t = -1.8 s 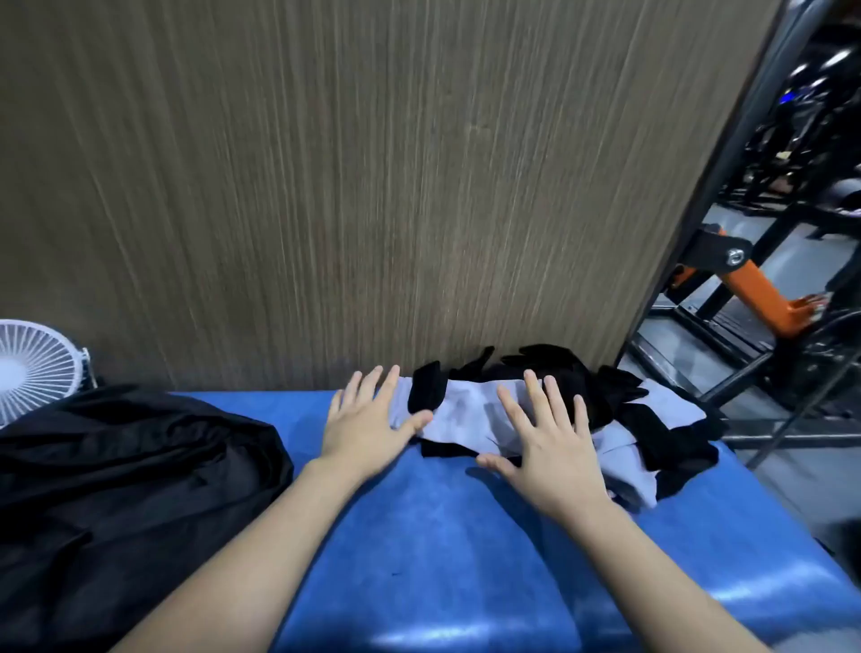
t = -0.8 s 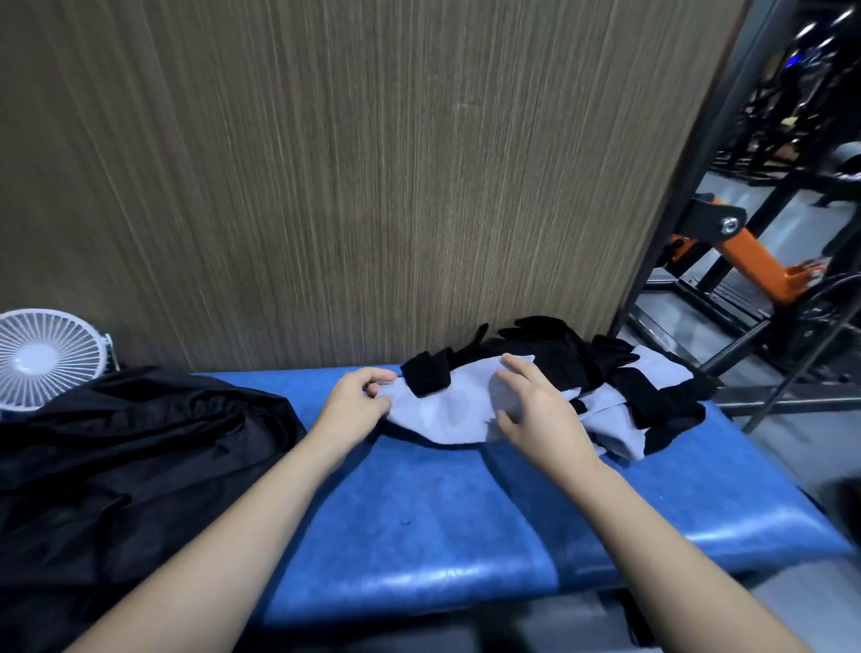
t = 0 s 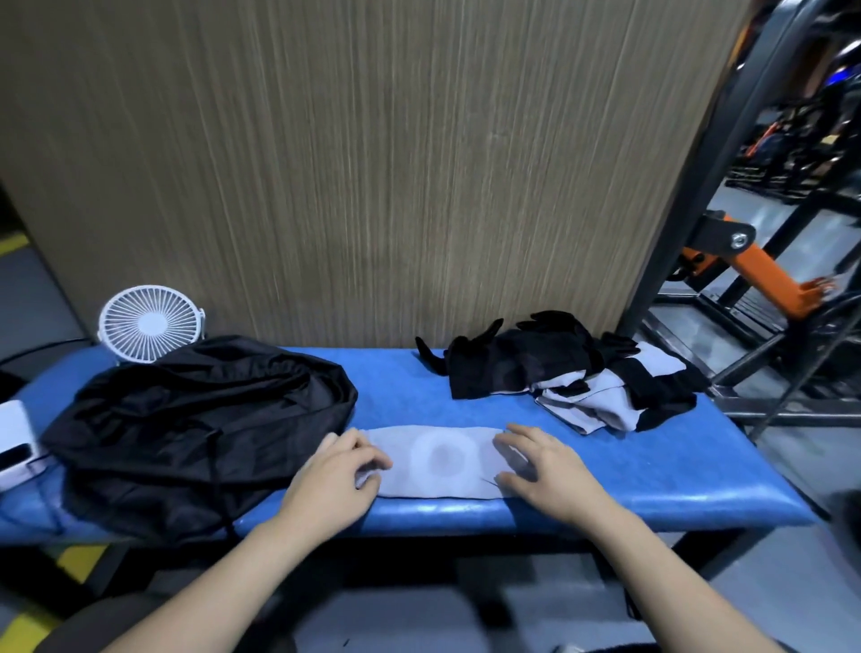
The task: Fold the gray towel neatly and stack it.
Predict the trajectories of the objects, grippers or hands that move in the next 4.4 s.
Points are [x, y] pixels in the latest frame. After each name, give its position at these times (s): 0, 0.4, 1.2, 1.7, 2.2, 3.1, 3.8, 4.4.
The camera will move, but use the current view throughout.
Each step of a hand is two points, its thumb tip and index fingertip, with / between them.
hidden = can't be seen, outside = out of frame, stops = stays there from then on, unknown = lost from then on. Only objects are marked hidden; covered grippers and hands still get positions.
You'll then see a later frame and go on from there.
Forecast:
gray towel: [440, 462] [443, 462] [474, 461] [473, 462] [478, 458] [486, 459] [450, 454] [443, 438]
left hand: [374, 472]/[389, 463] [420, 481]/[421, 436] [444, 483]/[445, 436] [460, 496]/[463, 450] [467, 495]/[470, 449] [437, 469]/[435, 437] [436, 465]/[427, 438] [401, 457]/[416, 425]
right hand: [496, 475]/[496, 437] [479, 485]/[478, 436] [545, 466]/[549, 439] [546, 512]/[540, 459] [564, 474]/[547, 464] [566, 459]/[548, 435] [490, 455]/[484, 446] [438, 466]/[432, 439]

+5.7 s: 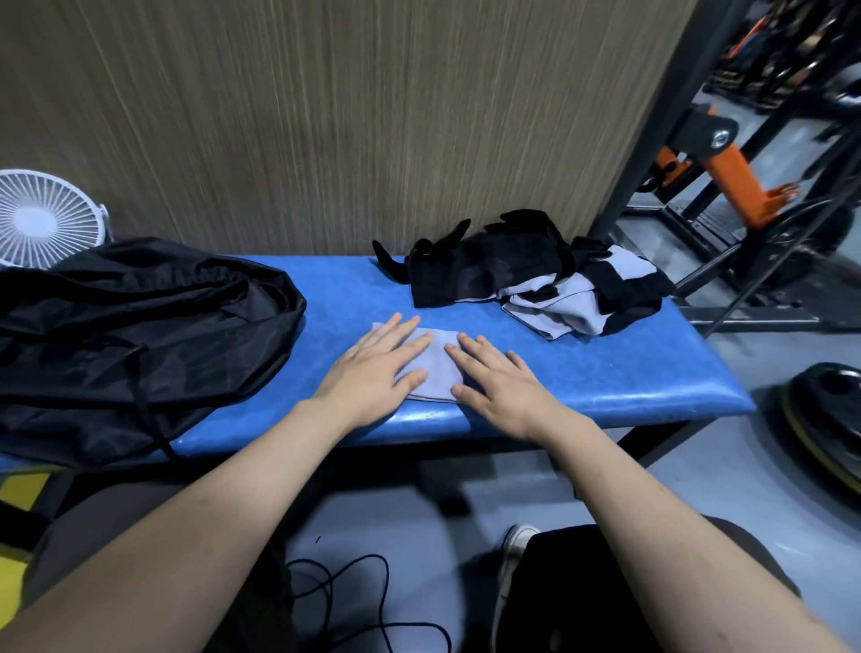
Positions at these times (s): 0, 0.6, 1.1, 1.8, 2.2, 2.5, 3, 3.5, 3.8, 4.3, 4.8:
gray towel: [430, 364] [384, 363] [390, 362] [360, 361] stops
gray towel: [557, 311] [557, 311] [557, 311] [557, 311] [557, 311] [545, 332] [537, 336] [510, 335] [517, 342] [520, 375] [521, 381]
left hand: [421, 368]/[428, 331] [374, 378]/[375, 334] [388, 365]/[383, 336] [508, 360]/[500, 338] [515, 361]/[514, 322] [516, 370]/[527, 332] [514, 355]/[514, 355] [480, 352]/[479, 353] [476, 347]/[476, 351] [482, 394]/[466, 380] [481, 381]/[495, 351]
right hand: [454, 385]/[449, 343] [414, 382]/[405, 344] [441, 373]/[442, 344] [532, 363]/[541, 339] [532, 364]/[539, 341] [523, 377]/[511, 358] [533, 371]/[537, 340] [567, 335]/[565, 319] [587, 343]/[588, 348] [586, 415]/[581, 395] [583, 406]/[581, 373]

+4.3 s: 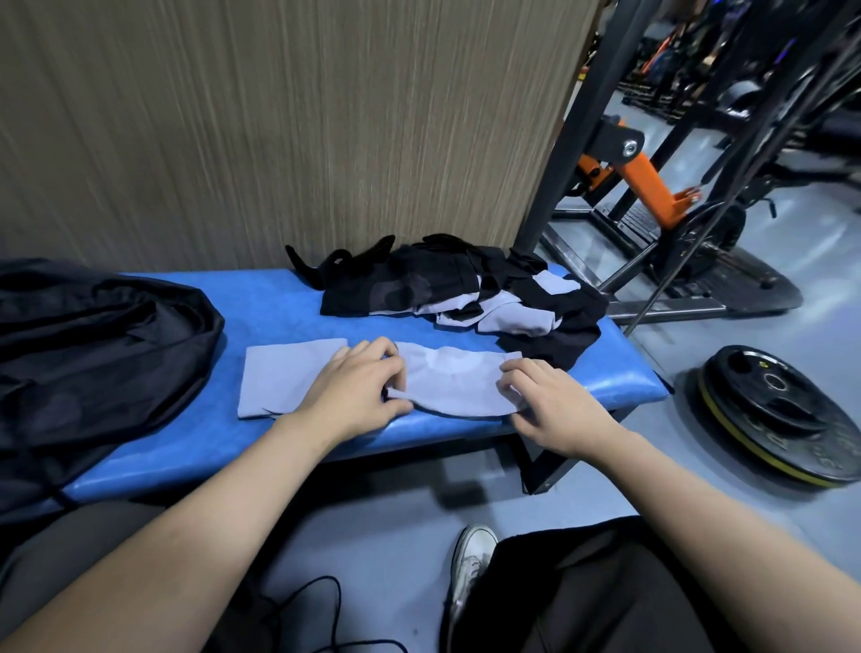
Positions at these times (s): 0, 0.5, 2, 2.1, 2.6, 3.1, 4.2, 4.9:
gray towel: [455, 380] [457, 385] [470, 381] [466, 382] [429, 384] [432, 388] [443, 342] [327, 346]
left hand: [414, 403]/[398, 389] [414, 389]/[427, 358] [414, 386]/[418, 364] [414, 385]/[418, 361] [416, 388]/[414, 360] [401, 364]/[413, 345] [429, 350]/[429, 327] [289, 352]/[287, 310]
right hand: [517, 414]/[511, 395] [513, 405]/[511, 374] [543, 370]/[521, 364] [521, 366]/[502, 362] [428, 377]/[416, 375] [437, 385]/[423, 359] [461, 350]/[458, 322] [354, 355]/[342, 333]

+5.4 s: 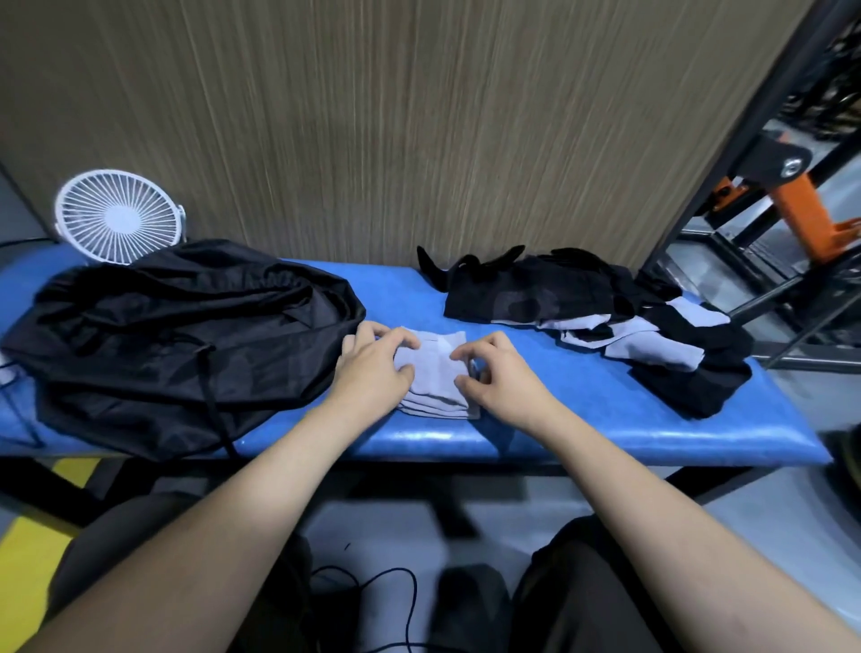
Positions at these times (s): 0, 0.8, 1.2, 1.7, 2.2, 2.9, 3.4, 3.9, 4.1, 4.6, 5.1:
gray towel: [433, 366] [376, 371] [369, 371] [356, 368] stops
gray towel: [652, 347] [652, 347] [652, 347] [652, 347] [652, 347] [662, 349] [643, 360] [602, 351] [578, 375] [541, 399] [533, 400]
left hand: [404, 365]/[416, 343] [349, 375]/[350, 350] [347, 367]/[342, 343] [467, 359]/[466, 339] [605, 379]/[605, 359] [650, 383]/[647, 336] [615, 383]/[635, 342] [557, 337]/[577, 327] [518, 361]/[538, 361] [490, 399]/[493, 395] [476, 410]/[481, 372]
right hand: [461, 378]/[455, 358] [404, 391]/[401, 364] [398, 389]/[402, 357] [528, 382]/[530, 360] [671, 402]/[677, 375] [683, 360]/[689, 360] [632, 385]/[648, 370] [637, 402]/[637, 389] [632, 419]/[628, 404] [611, 405]/[611, 394] [607, 419]/[602, 388]

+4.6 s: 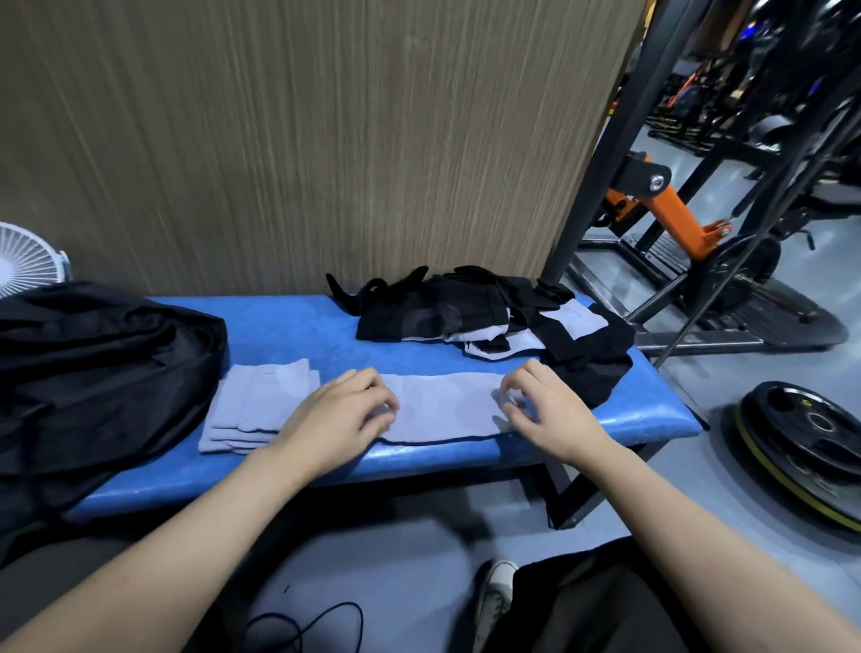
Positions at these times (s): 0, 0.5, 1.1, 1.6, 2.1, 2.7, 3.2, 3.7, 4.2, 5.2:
gray towel: [444, 407] [441, 409] [442, 407] [452, 408] [428, 411] [405, 410] [416, 410] [421, 414] [430, 402] [259, 386]
left hand: [392, 412]/[397, 409] [384, 425]/[388, 388] [385, 427]/[387, 390] [383, 417]/[384, 388] [370, 419]/[382, 395] [361, 408]/[374, 368] [379, 416]/[380, 394] [385, 427]/[396, 388] [401, 403]/[396, 366] [218, 396]/[234, 365]
right hand: [507, 404]/[506, 394] [509, 417]/[503, 389] [505, 417]/[499, 379] [531, 410]/[516, 390] [464, 391]/[448, 375] [385, 404]/[377, 383] [448, 392]/[437, 378] [446, 428]/[436, 398] [461, 415]/[455, 387] [288, 401]/[290, 370]

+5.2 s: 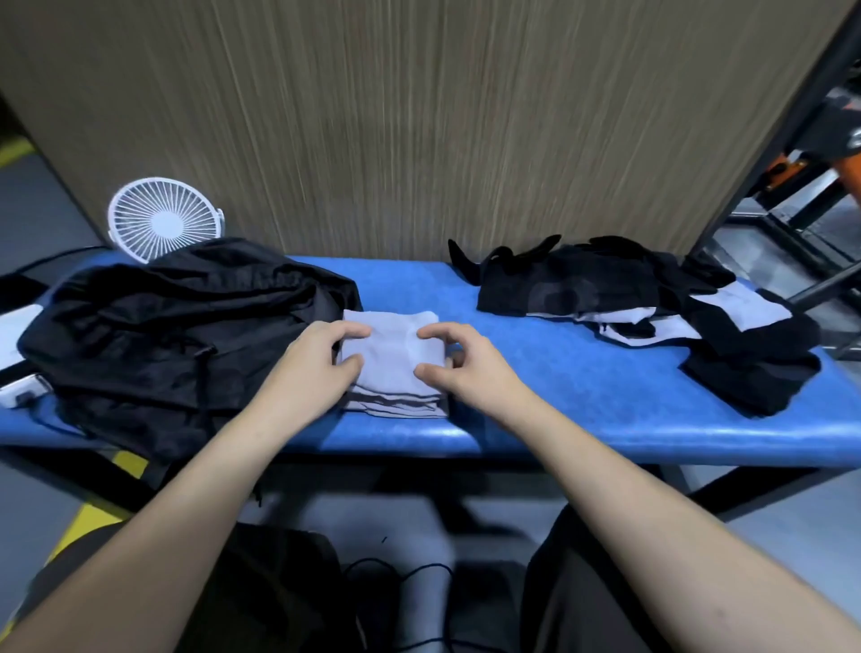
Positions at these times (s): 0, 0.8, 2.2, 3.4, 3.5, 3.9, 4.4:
gray towel: [615, 315] [615, 315] [617, 311] [630, 292] [629, 297] [580, 358] [557, 386]
left hand: [357, 357]/[371, 328] [377, 367]/[386, 346] [588, 340]/[591, 315] [567, 305]/[580, 290] [556, 301]/[574, 286] [503, 362]/[533, 363] [516, 385]/[511, 360]
right hand: [419, 369]/[420, 338] [424, 383]/[420, 352] [625, 349]/[633, 326] [680, 289]/[657, 290] [686, 300]/[659, 293] [674, 374]/[636, 366] [609, 382]/[606, 350]

